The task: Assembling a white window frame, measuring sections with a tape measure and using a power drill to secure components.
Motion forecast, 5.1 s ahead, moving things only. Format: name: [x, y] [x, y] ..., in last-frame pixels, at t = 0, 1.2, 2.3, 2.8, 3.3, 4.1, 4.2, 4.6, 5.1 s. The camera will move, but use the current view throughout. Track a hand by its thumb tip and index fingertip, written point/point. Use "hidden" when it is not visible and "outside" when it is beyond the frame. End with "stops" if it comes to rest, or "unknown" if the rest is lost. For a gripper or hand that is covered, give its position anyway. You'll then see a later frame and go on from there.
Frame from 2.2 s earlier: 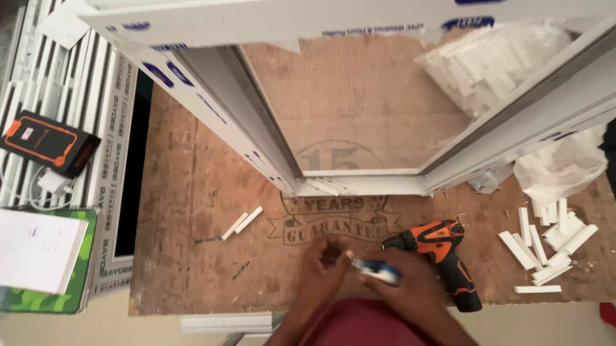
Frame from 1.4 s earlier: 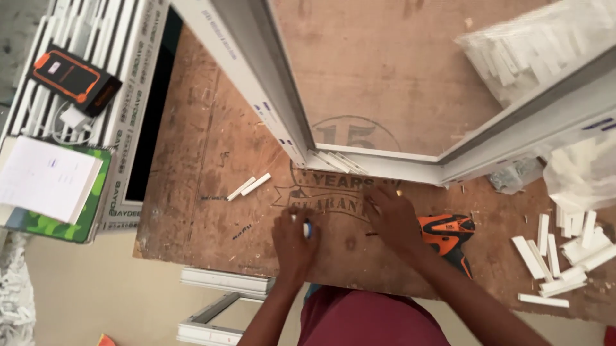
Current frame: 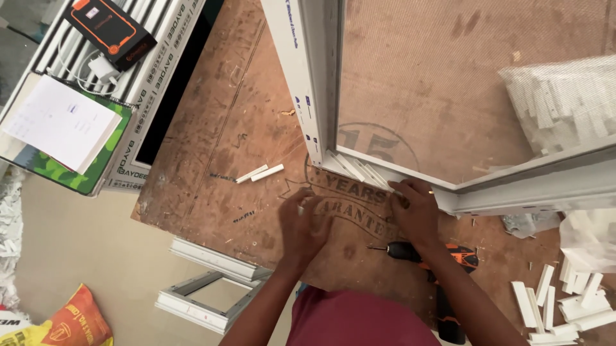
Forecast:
white and blue tape measure: [302, 209] [295, 220] stops
short white plastic strip: [387, 179] [390, 182] [416, 192] [409, 189] [395, 186] stops
left hand: [330, 216]/[320, 197] [356, 185]/[362, 177] [396, 205]/[406, 195] [393, 199]/[395, 191] [390, 194]/[386, 185] [394, 194]/[393, 179] [395, 192]/[391, 174] [395, 195]/[380, 176] [394, 193]/[396, 181]
right hand: [392, 196]/[391, 183] [391, 201]/[396, 179] [430, 213]/[432, 204] [426, 206]/[426, 199] [410, 201]/[410, 190] [402, 200]/[401, 184] stops

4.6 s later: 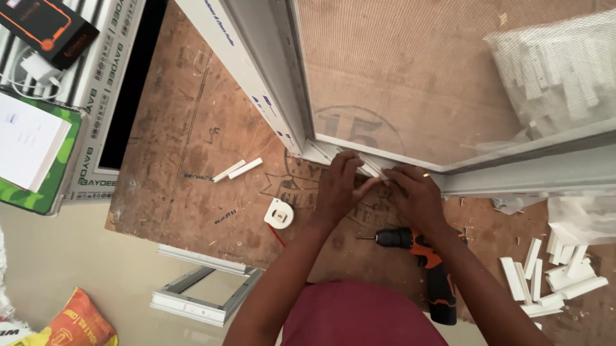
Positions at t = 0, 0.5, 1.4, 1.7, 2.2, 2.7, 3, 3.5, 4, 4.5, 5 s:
short white plastic strip: [372, 167] [374, 168] [382, 172] [382, 172] [381, 173] [386, 173] [386, 172] [387, 174] [383, 177] [378, 172] [379, 172]
short white plastic strip: [536, 279] [536, 279] [536, 279] [536, 279] [536, 279] [536, 279] [545, 270] [474, 241] [409, 203] [389, 175] [388, 176]
left hand: [377, 181]/[360, 162] [376, 178]/[377, 166] [379, 178]/[378, 167] [379, 178]/[378, 169] [382, 178]/[378, 167] [385, 184]/[381, 167] [384, 183]/[382, 168] [383, 184]/[381, 169] stops
right hand: [389, 183]/[385, 170] [388, 185]/[383, 169] [390, 184]/[390, 173] [390, 185]/[388, 173] [388, 198]/[392, 179] [550, 270]/[555, 260] [544, 278]/[554, 263] [479, 243]/[489, 220] [411, 206]/[422, 189] [402, 188]/[397, 173] [398, 189]/[392, 167]

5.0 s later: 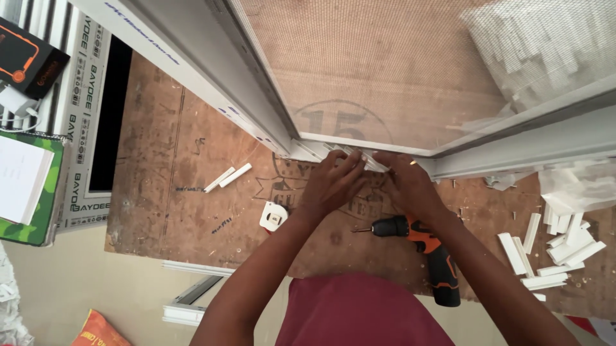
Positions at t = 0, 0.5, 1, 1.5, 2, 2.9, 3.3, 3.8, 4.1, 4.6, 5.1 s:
left hand: [364, 179]/[363, 158] [359, 177]/[365, 157] [363, 181]/[369, 158] [370, 173]/[373, 160] stops
right hand: [386, 175]/[378, 154] [386, 181]/[378, 157] [393, 179]/[386, 170] [390, 178]/[388, 172] [387, 176]/[388, 171] [390, 179]/[390, 161] [475, 203]/[471, 194] [472, 222]/[467, 216] [424, 236]/[414, 215] [354, 241]/[344, 233] [359, 240]/[341, 227]

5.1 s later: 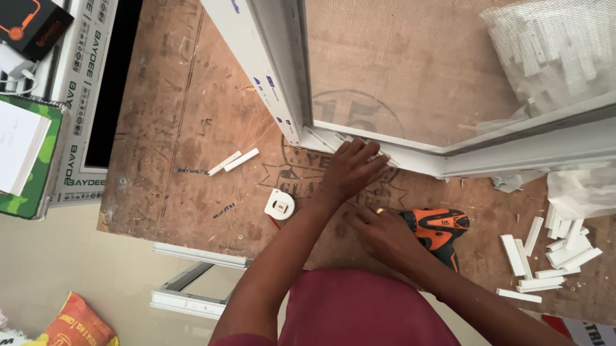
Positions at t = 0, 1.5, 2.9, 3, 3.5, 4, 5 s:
orange and black cordless drill: [438, 229] [507, 245] [445, 171] [444, 171] [436, 155] [428, 157] [418, 159]
small metal screw: hidden [386, 198] [379, 157] [379, 157] [381, 156] hidden hidden
right hand: [365, 234]/[348, 220] [492, 272]/[486, 257] [436, 198]/[465, 178] [435, 198]/[466, 178] [428, 183]/[460, 160] [422, 185]/[454, 161] [417, 187]/[447, 162]

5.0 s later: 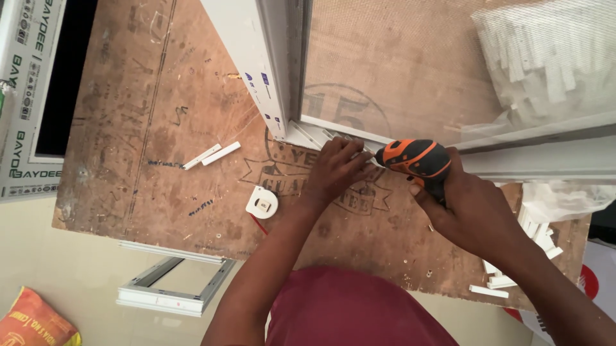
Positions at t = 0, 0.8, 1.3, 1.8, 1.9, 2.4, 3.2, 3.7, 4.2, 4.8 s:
orange and black cordless drill: [418, 162] [523, 266] [531, 281] [537, 280] [537, 280] [512, 264] [455, 213] [456, 209] [424, 170] [405, 155]
small metal screw: hidden hidden hidden hidden hidden [410, 217] [363, 185] [363, 185] [360, 153] hidden
left hand: [369, 169]/[369, 153] [400, 190]/[407, 183] [433, 228]/[444, 224] [453, 227]/[447, 220] [452, 229]/[450, 221] [404, 220]/[402, 214] [368, 191]/[368, 181] [365, 190]/[366, 181] [362, 155]/[361, 149] [363, 158]/[358, 145]
right hand: [412, 189]/[441, 164] [517, 297]/[538, 277] [524, 317]/[545, 288] [528, 307]/[534, 283] [527, 310]/[533, 284] [500, 294]/[509, 257] [447, 243]/[446, 218] [445, 237]/[445, 209] [411, 198]/[438, 175] [397, 182]/[424, 159]

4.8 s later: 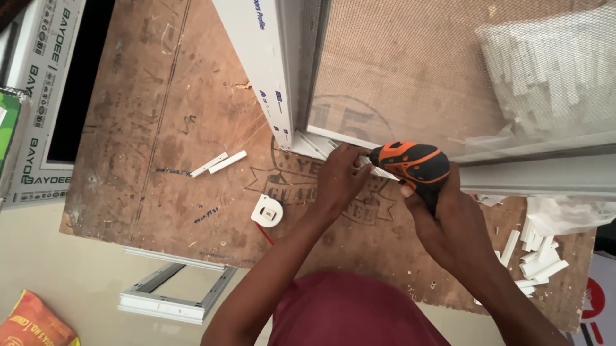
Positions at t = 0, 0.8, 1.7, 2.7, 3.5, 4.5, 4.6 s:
orange and black cordless drill: [415, 165] [406, 161] [393, 166] [473, 217] [484, 273] [549, 297] [549, 297]
white window frame with mesh: [406, 65] [406, 65] [406, 65] [406, 65] [406, 65] [406, 65] [424, 68]
left hand: [372, 167]/[366, 154] [369, 168]/[360, 149] [369, 167]/[360, 149] [378, 171]/[367, 157] [380, 183]/[381, 162] [378, 177]/[388, 168] [380, 179]/[387, 167]
right hand: [407, 192]/[434, 169] [400, 184]/[431, 162] [397, 182]/[428, 156] [446, 234]/[472, 215] [464, 292]/[481, 267] [469, 196]/[541, 177] [469, 192]/[523, 175]

